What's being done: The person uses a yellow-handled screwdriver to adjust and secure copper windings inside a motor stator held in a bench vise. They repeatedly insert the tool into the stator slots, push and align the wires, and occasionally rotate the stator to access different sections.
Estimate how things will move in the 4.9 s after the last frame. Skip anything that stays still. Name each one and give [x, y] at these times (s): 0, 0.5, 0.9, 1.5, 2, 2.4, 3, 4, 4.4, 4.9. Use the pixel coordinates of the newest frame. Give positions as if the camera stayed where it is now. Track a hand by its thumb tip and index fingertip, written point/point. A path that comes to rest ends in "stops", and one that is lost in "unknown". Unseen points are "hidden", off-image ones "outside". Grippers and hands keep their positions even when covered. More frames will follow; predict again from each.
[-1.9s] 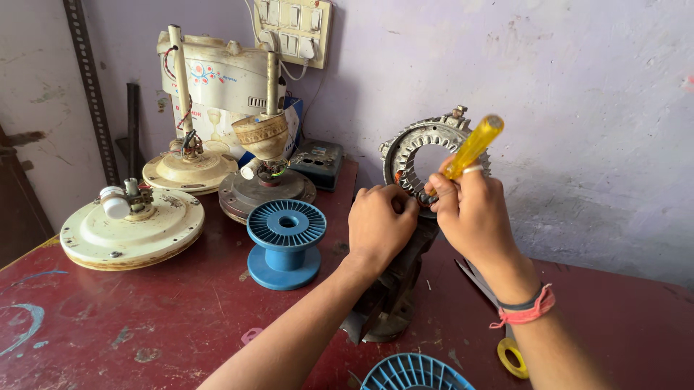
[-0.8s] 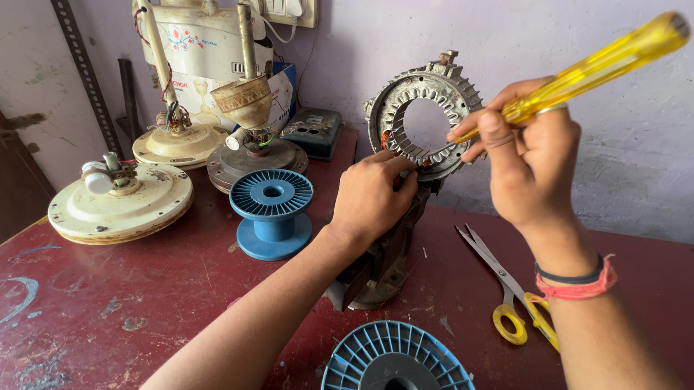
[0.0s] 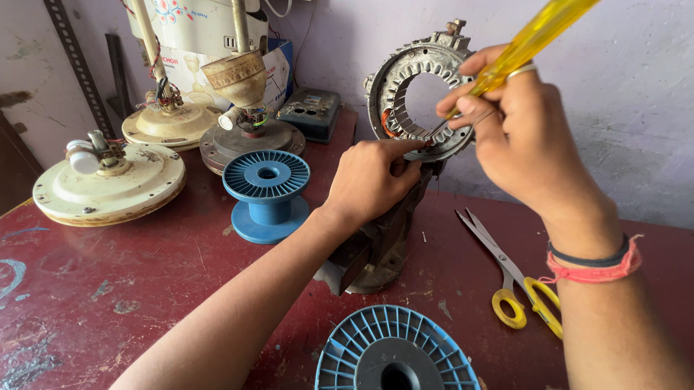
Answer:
yellow-handled screwdriver: [510, 60] [492, 63] [484, 66] [469, 71] [467, 71] [461, 71] [453, 66] [413, 118] [549, 108] [475, 147]
left hand: [415, 165]/[423, 144] [409, 167]/[425, 145] [409, 166]/[425, 144] [408, 167]/[425, 144] [410, 165]/[426, 144] [411, 162]/[419, 142] [418, 140]/[424, 143] [409, 159]/[418, 139] stops
right hand: [467, 96]/[469, 71] [462, 97]/[463, 73] [453, 99]/[456, 80] [448, 96]/[449, 95] [446, 95]/[449, 94] [441, 92]/[445, 83] [435, 95]/[438, 101] [432, 136]/[435, 122] [497, 133]/[497, 135] [453, 169]/[453, 171]

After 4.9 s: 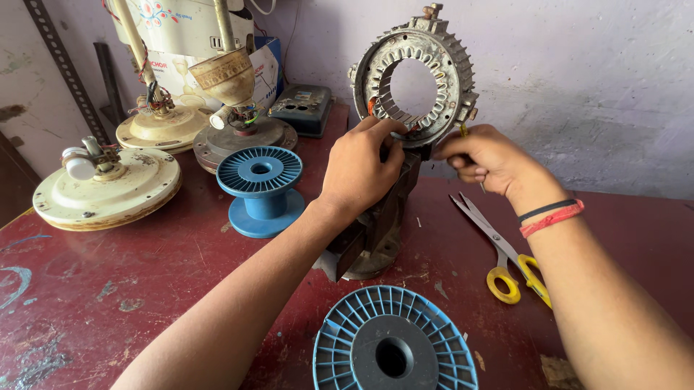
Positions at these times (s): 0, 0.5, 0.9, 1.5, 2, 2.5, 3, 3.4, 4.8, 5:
yellow-handled screwdriver: [463, 130] [457, 129] [474, 126] [494, 90] [492, 76] [481, 62] [476, 57] [476, 54] [469, 44] [470, 46]
right hand: [443, 154]/[442, 155] [450, 147]/[452, 153] [459, 137]/[460, 140] [472, 130]/[476, 90] [437, 135]/[471, 85] [411, 130]/[433, 116] [411, 134]/[425, 122] [409, 135]/[427, 120] [403, 136]/[414, 118] [405, 134]/[420, 113]

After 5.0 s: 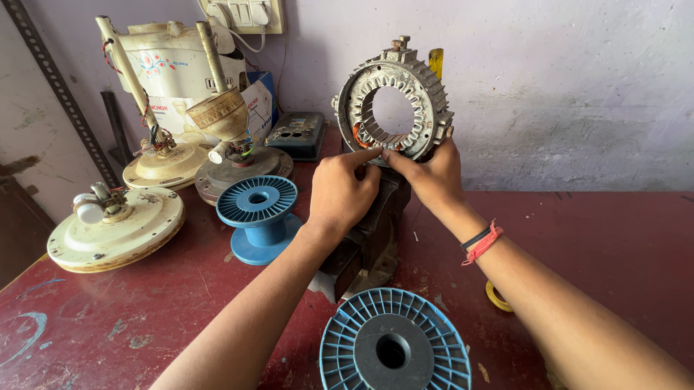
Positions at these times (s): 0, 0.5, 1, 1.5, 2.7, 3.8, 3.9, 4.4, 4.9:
yellow-handled screwdriver: [436, 67] [432, 63] [432, 65] [437, 68] [444, 82] [455, 93] stops
left hand: [370, 166]/[380, 149] [364, 150]/[379, 156] [363, 145]/[378, 158] [365, 145]/[381, 159] [390, 168]/[391, 147] [380, 166]/[386, 151] [382, 165]/[386, 151] [376, 163]/[382, 148] [365, 145]/[377, 157]
right hand: [387, 153]/[400, 132] [388, 154]/[393, 139] [389, 149]/[396, 135] [391, 148]/[397, 133] [409, 134]/[411, 122] [400, 154]/[408, 127] [399, 154]/[403, 132] [400, 153]/[404, 132] [389, 144]/[400, 132]

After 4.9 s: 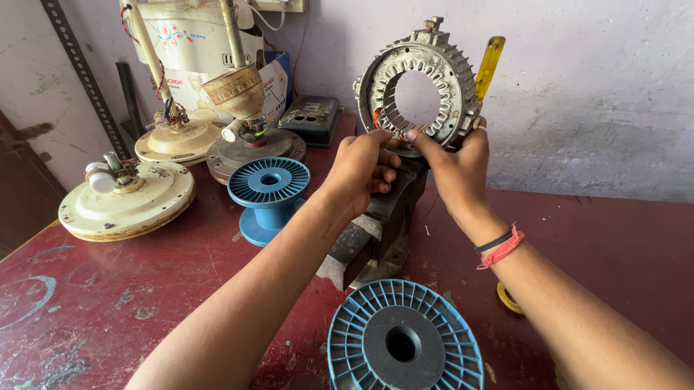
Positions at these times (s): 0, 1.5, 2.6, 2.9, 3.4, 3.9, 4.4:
yellow-handled screwdriver: [485, 78] [482, 73] [483, 71] [488, 71] [461, 46] [461, 45] [452, 41]
left hand: [386, 132]/[397, 145] [392, 133]/[396, 148] [394, 139]/[391, 132] [413, 156]/[409, 136] [415, 151]/[422, 132] [414, 147]/[422, 133] [413, 146]/[417, 137]
right hand: [413, 132]/[425, 120] [407, 137]/[421, 118] [441, 119]/[451, 104] [452, 110]/[456, 104] [439, 119]/[450, 122] [440, 118]/[447, 116] [467, 133]/[454, 122]

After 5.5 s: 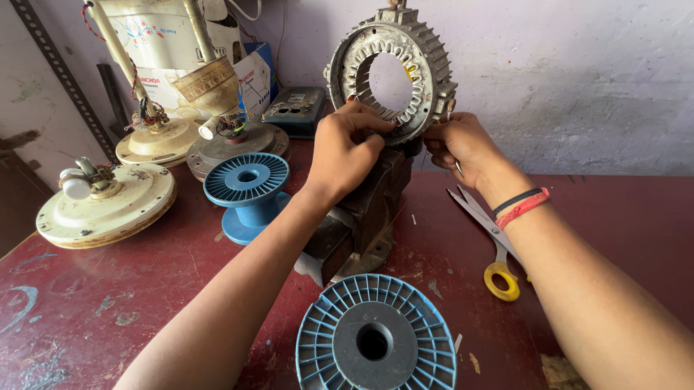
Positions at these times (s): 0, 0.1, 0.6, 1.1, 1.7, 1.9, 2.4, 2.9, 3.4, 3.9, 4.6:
yellow-handled screwdriver: [411, 71] [410, 72] [446, 44] [567, 17] [474, 13] [448, 25] [439, 32] [623, 56] [462, 116] [473, 149] [482, 116]
dark metal bench vise: [360, 217] [360, 217] [360, 217] [360, 217] [360, 217] [360, 217] [360, 217] [360, 217] [358, 213] [358, 199] [362, 196]
left hand: [375, 138]/[391, 124] [372, 138]/[389, 125] [370, 140]/[385, 126] [369, 137]/[382, 126] [366, 136]/[381, 127] [371, 139]/[385, 126] [372, 142]/[385, 128] [355, 157]/[346, 154] [384, 223]/[344, 198] [360, 217]/[331, 150] [359, 216]/[339, 146]
right hand: [424, 131]/[431, 135] [423, 131]/[431, 134] [446, 108]/[445, 115] [531, 23]/[496, 51] [429, 45]/[423, 64] [405, 66]/[410, 77] [397, 77]/[407, 87] [559, 26]/[544, 28] [436, 110]/[422, 105] [449, 126]/[452, 126] [465, 127]/[458, 129]

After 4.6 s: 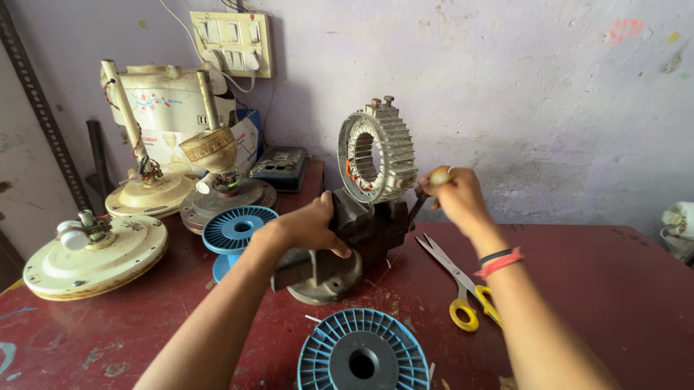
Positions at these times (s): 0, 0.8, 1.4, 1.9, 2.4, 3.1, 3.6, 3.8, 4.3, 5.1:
yellow-handled screwdriver: [438, 178] [328, 281] [475, 168] [415, 193] [394, 198] [469, 187] [405, 238] [399, 259] [398, 303] [398, 303]
metal motor stator with copper windings: [375, 154] [358, 166] [352, 164] [352, 163] [353, 165] [364, 165] [358, 163] stops
dark metal bench vise: [347, 241] [353, 270] [353, 244] [353, 251] stops
left hand: [345, 258]/[326, 198] [322, 222]/[317, 216] [332, 207]/[336, 188] [344, 201]/[348, 169] [358, 207]/[352, 182] [312, 200]/[317, 171] [344, 221]/[360, 207] [347, 226]/[359, 218] [332, 220]/[348, 209] [329, 247]/[341, 238]
right hand: [426, 186]/[422, 187] [324, 258]/[330, 249] [415, 141]/[419, 152] [370, 188]/[382, 161] [378, 196]/[374, 163] [421, 190]/[418, 212] [399, 252]/[414, 257] [400, 269]/[416, 269] [406, 245]/[422, 244] [354, 278]/[358, 266]

